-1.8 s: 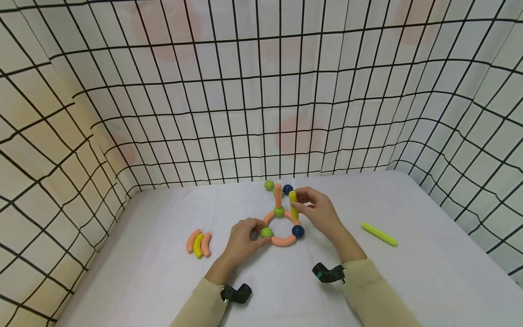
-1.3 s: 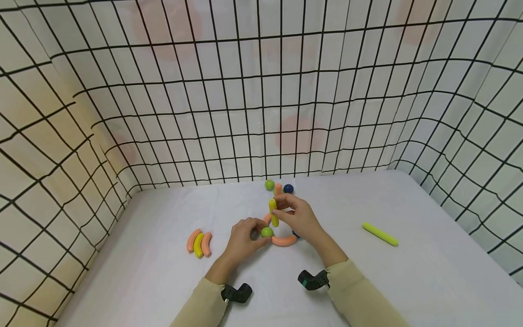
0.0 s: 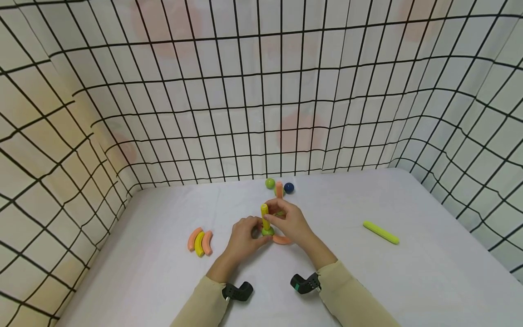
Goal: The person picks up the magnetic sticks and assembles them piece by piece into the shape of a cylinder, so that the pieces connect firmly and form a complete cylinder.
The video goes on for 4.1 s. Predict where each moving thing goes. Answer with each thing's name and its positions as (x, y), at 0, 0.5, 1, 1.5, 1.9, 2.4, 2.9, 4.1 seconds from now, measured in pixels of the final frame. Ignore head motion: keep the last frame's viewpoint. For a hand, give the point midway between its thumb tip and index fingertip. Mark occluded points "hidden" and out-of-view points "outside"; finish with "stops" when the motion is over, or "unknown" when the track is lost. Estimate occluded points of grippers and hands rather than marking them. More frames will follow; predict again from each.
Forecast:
right hand: (268, 211) (268, 211) (270, 211) (284, 213) (301, 213) (328, 212) (350, 209) (372, 223)

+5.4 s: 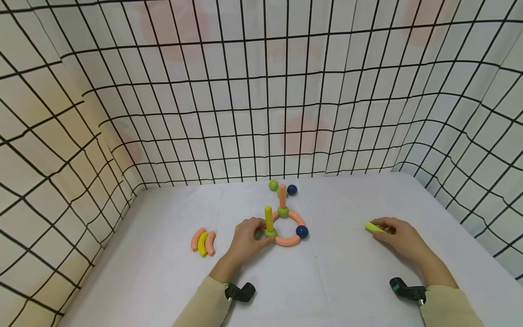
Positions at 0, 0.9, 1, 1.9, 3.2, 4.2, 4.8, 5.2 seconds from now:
lime green straight magnetic stick: (382, 232) (365, 224) (361, 223) (327, 213) (303, 216) stops
right hand: (374, 228) (359, 217) (355, 216) (328, 205) (306, 210) (305, 214) (304, 223) (302, 226)

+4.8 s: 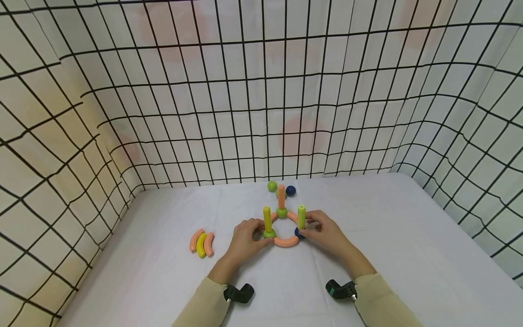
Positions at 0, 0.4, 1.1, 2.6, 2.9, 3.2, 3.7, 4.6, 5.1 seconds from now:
green magnetic ball: (272, 186) (272, 186) (272, 186) (272, 186) (272, 186) (272, 186) (273, 188) (275, 192) (271, 198)
left hand: (274, 234) (275, 233) (275, 234) (271, 198) (274, 191) (276, 187) (279, 189) (280, 193) (277, 197)

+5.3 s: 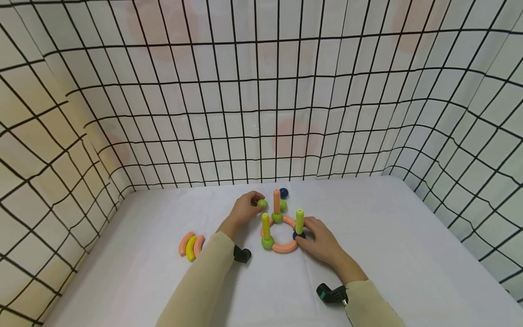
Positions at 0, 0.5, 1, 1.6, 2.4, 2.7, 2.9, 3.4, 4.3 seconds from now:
green magnetic ball: (261, 204) (260, 209) (262, 194) (268, 185) (274, 185) stops
left hand: (268, 203) (266, 207) (268, 192) (272, 183) (279, 184) (279, 185) (279, 185) (280, 185) (274, 183)

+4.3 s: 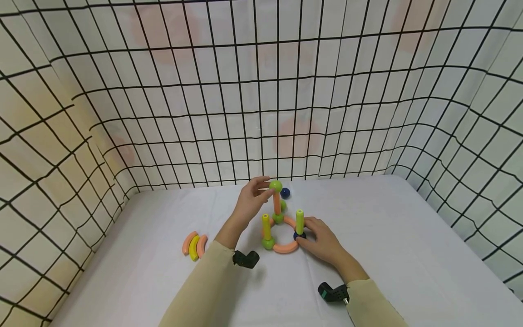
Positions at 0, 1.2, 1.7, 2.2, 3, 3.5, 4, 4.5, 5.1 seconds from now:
green magnetic ball: (282, 206) (282, 206) (281, 206) (272, 203) (258, 201) (250, 203) (253, 203) (253, 201) (260, 205)
left hand: (276, 183) (281, 198) (286, 203) (280, 203) (264, 198) (256, 199) (257, 200) (258, 198) (264, 203)

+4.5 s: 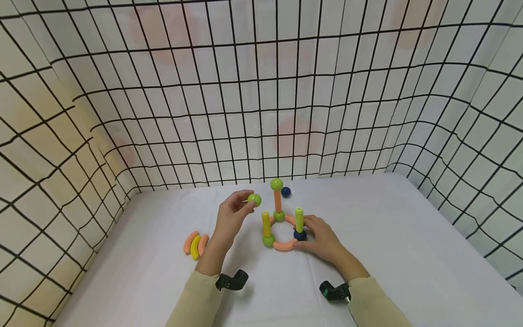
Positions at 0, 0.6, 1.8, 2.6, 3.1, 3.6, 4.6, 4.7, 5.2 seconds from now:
green magnetic ball: (254, 200) (261, 204) (264, 207) stops
left hand: (258, 197) (265, 202) (267, 205) (251, 203) (223, 210) (203, 217) (196, 237) stops

